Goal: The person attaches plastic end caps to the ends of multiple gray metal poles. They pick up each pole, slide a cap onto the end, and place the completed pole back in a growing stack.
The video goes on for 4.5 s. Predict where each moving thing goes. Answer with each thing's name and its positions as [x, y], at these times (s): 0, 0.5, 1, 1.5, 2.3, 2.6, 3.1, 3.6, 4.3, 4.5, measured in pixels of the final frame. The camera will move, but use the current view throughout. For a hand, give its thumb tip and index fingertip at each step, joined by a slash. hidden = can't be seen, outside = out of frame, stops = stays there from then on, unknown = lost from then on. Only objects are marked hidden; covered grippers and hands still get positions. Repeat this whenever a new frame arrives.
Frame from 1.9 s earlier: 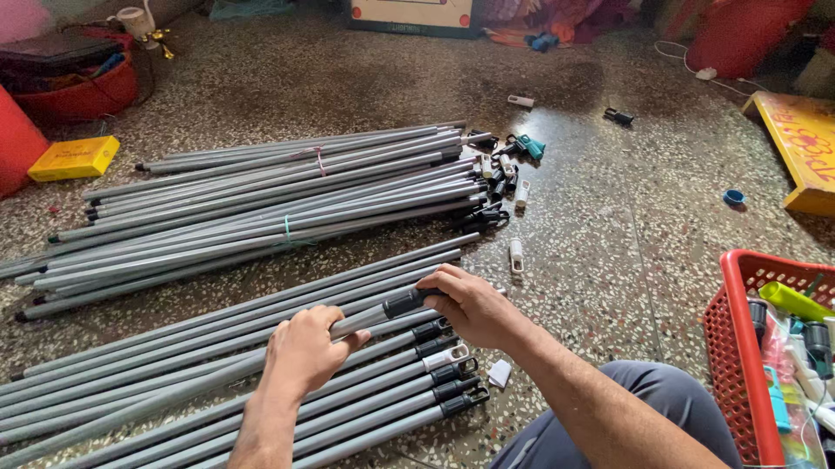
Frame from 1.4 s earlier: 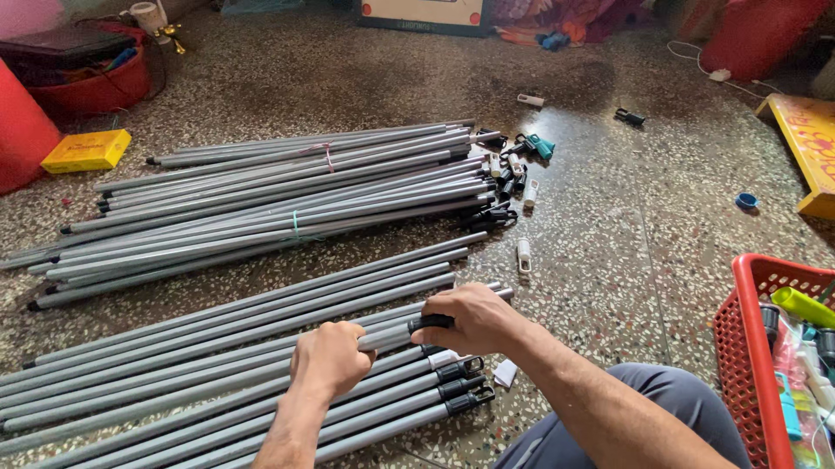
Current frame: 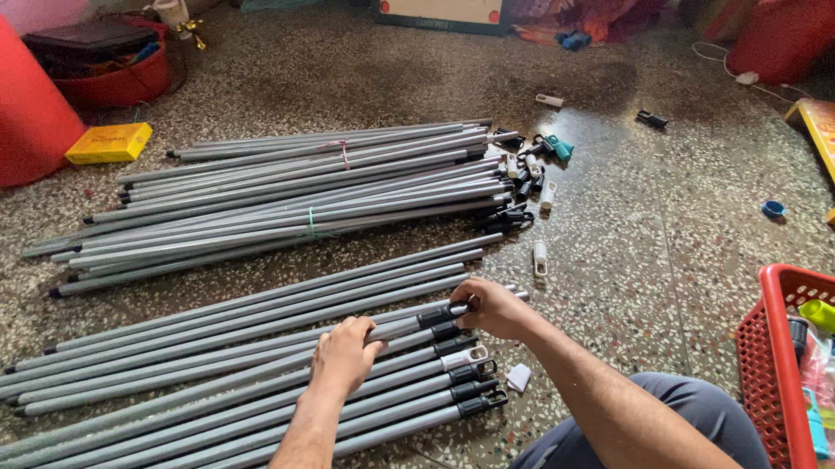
gray metal pole: [228, 386] [238, 382] stops
gray metal pole: [267, 356] [267, 356] [267, 356] [275, 345] [256, 348] [252, 357] [242, 363] [253, 381] [262, 348] [259, 354]
left hand: [383, 344]/[374, 330] [364, 357]/[365, 341] [364, 351]/[360, 338] [378, 348]/[371, 344] [355, 341]/[343, 344] [397, 332]/[367, 299] [387, 328]/[370, 316] [425, 339]/[416, 318] [412, 318]/[406, 307] [415, 320]/[408, 307]
right hand: [455, 325]/[453, 303] [468, 333]/[459, 315] [489, 316]/[480, 301] [495, 315]/[477, 299] [473, 293]/[459, 284] [448, 302]/[438, 291] [457, 305]/[462, 282] [447, 314]/[445, 310] [511, 281]/[531, 271] [516, 291]/[533, 288]

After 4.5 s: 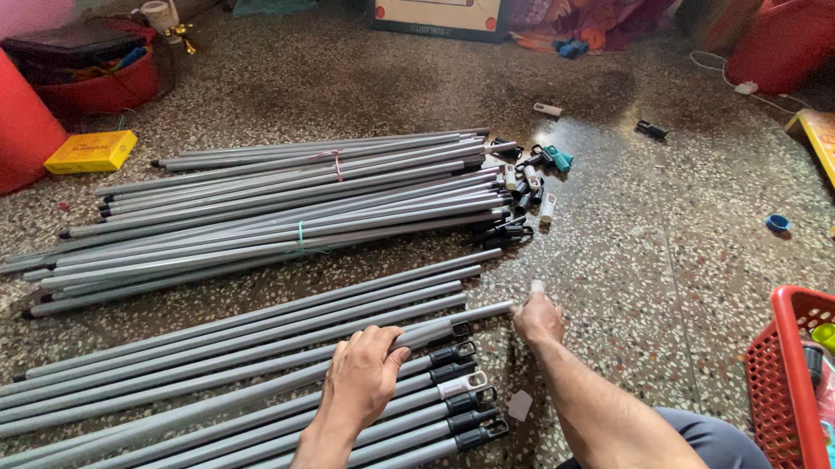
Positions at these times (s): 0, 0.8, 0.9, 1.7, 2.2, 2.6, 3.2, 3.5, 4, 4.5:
gray metal pole: [228, 401] [270, 414] [268, 407] [290, 395] [292, 396] [309, 390] [298, 392] [285, 401] [275, 403] [274, 404]
white plastic end cap: [538, 288] [455, 350] [432, 366] stops
left hand: [406, 351]/[399, 334] [417, 397]/[411, 380] [418, 384]/[408, 365] [410, 379]/[395, 359] [409, 379]/[394, 361] [409, 381]/[395, 360] [408, 382]/[392, 359] [408, 381]/[394, 367] stops
right hand: [514, 310]/[531, 307] [426, 391]/[416, 364] [487, 352]/[474, 338] outside [804, 342]/[805, 319] [832, 373]/outside outside outside outside unknown

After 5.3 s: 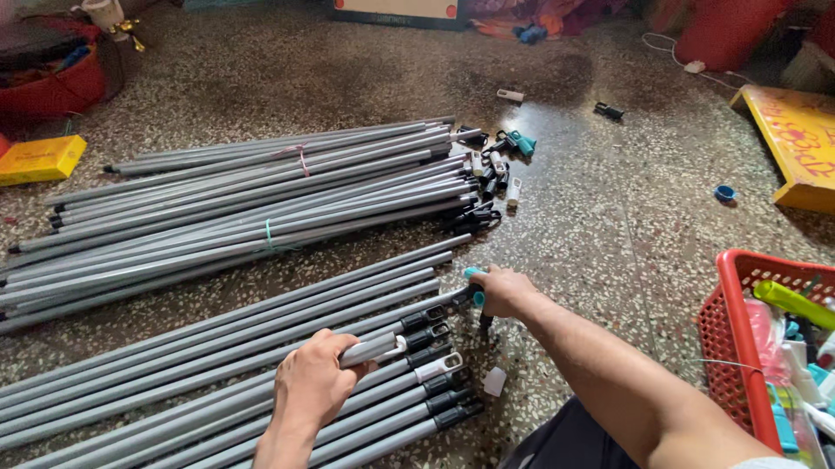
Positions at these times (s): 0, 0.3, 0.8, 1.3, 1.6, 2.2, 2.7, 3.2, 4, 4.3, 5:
gray metal pole: [215, 413] [213, 417] [202, 423] [190, 427] [183, 430] [179, 426] [178, 435] [180, 438] [194, 445] [197, 443] [182, 445]
white plastic end cap: [394, 347] [394, 347] [394, 347] [417, 350] [430, 318] [418, 341] [422, 335] [419, 346] [416, 362] stops
teal plastic end cap: [479, 298] [488, 335] [493, 330] stops
teal plastic end cap: hidden [513, 323] [519, 326] [529, 330] stops
black plastic end cap: [485, 323] [515, 339] [511, 380] stops
left hand: [371, 362]/[361, 341] [375, 368]/[364, 350] [378, 364]/[367, 344] [384, 370]/[374, 345] [384, 371]/[369, 347] [370, 366]/[356, 344] [379, 360]/[366, 342] [390, 363]/[367, 363] [393, 377]/[358, 383] [397, 381]/[366, 381] [392, 384]/[361, 380]
right hand: [486, 308]/[471, 287] [491, 324]/[469, 290] [502, 323]/[499, 322] [407, 356]/[395, 347] [448, 316]/[434, 315] [420, 358]/[415, 334] [417, 356]/[410, 326] [417, 365]/[407, 337] [412, 381]/[400, 355] stops

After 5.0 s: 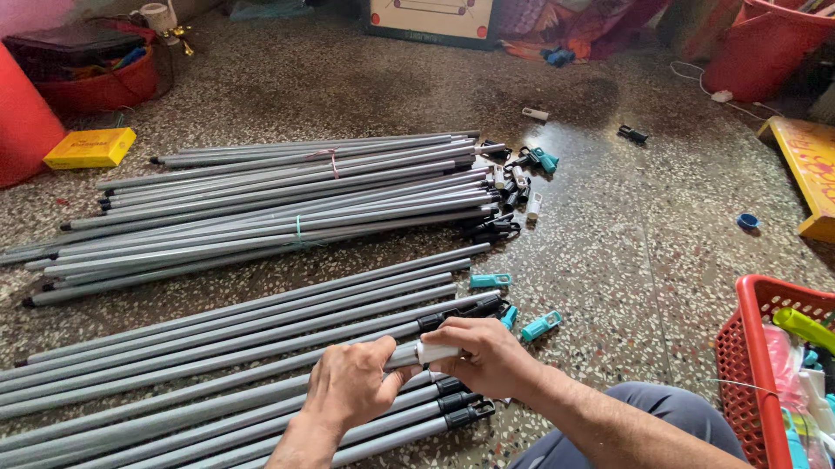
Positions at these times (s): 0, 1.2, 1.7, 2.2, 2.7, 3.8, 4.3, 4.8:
gray metal pole: [222, 409] [232, 383] [220, 399] [210, 408] [206, 404] [197, 405] [195, 419] [185, 427]
white plastic end cap: [438, 350] [429, 324] [431, 333] [443, 336] [439, 327] [444, 348] [434, 343] [436, 357]
left hand: [412, 374]/[382, 368] [403, 347]/[377, 346] [399, 359]/[375, 355] [400, 364]/[370, 365] [398, 359]/[366, 357] [409, 378]/[350, 383] [402, 368]/[344, 387] [389, 387]/[371, 382]
right hand: [434, 369]/[423, 340] [433, 325]/[432, 313] [442, 342]/[433, 323] [442, 339]/[442, 331] [442, 340]/[436, 321] [432, 332]/[440, 352] [432, 344]/[429, 326] [428, 379]/[431, 349]

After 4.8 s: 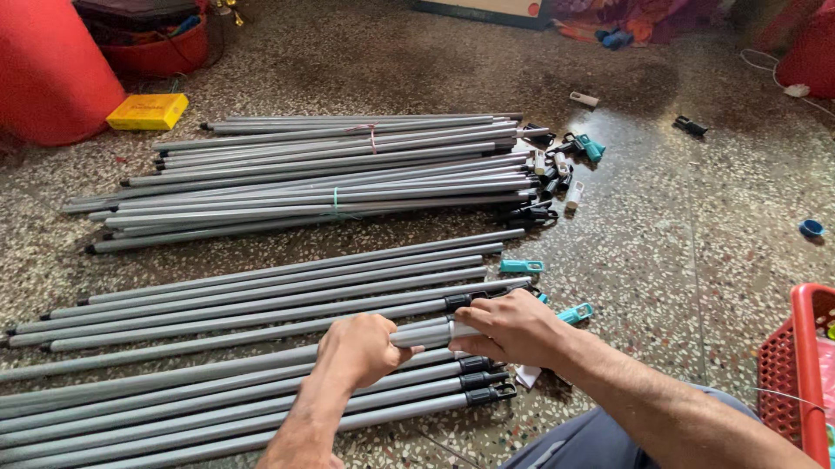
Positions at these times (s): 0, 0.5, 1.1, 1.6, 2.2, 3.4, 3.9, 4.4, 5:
gray metal pole: [228, 369] [230, 363] [226, 355] [243, 352] [251, 342] [255, 344] [249, 357] stops
white plastic end cap: [465, 330] [468, 330] [463, 303] [462, 320] stops
left hand: [416, 355]/[398, 348] [398, 348]/[398, 351] [401, 327]/[388, 315] [361, 346]/[353, 330] [361, 341]/[345, 324] [356, 337]/[337, 327] [361, 340]/[343, 326] [386, 337]/[367, 317] [387, 328]/[368, 301]
right hand: [455, 350]/[460, 323] [453, 341]/[464, 338] [471, 317]/[465, 295] [487, 318]/[486, 314] [478, 320]/[481, 299] [478, 314]/[490, 299] [486, 297]/[487, 280] [495, 300]/[484, 281] [490, 290]/[480, 278]

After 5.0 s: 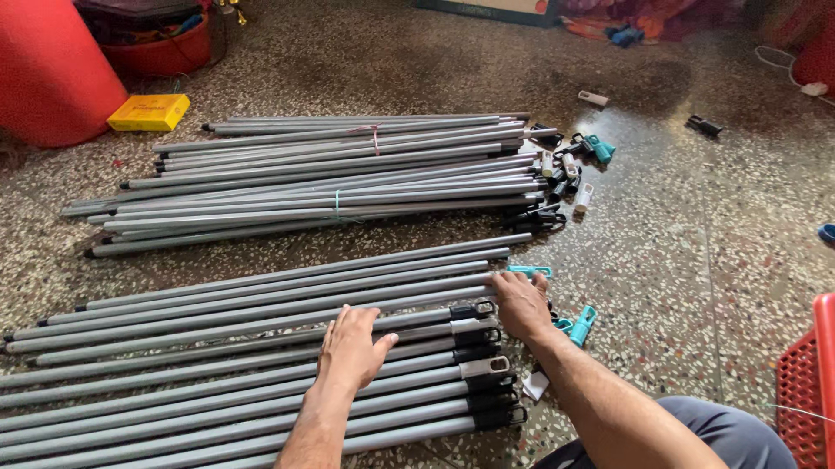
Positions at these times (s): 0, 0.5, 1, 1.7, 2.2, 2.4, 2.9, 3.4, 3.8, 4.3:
gray metal pole: [280, 323] [242, 346] [241, 351] [247, 350] [257, 345] [257, 344] [260, 345] [259, 344] [259, 347] [251, 363]
teal plastic end cap: [561, 324] [561, 324] [561, 324] [561, 324] [539, 343] [534, 339] [507, 337] [528, 353] hidden hidden
left hand: [394, 337]/[374, 309] [419, 331]/[414, 305] [397, 334]/[399, 319] [431, 327]/[429, 310] [423, 323]/[418, 306] [422, 322]/[417, 304] [432, 321]/[422, 302] [436, 319]/[426, 309] [439, 315]/[429, 311] [450, 338]/[425, 334]
right hand: [499, 298]/[489, 285] [451, 322]/[445, 303] [473, 325]/[474, 309] [512, 316]/[501, 298] [551, 332]/[540, 329] [543, 331]/[537, 325] [494, 325]/[484, 296] [489, 324]/[481, 293] [479, 325]/[470, 296] [481, 335]/[472, 308]

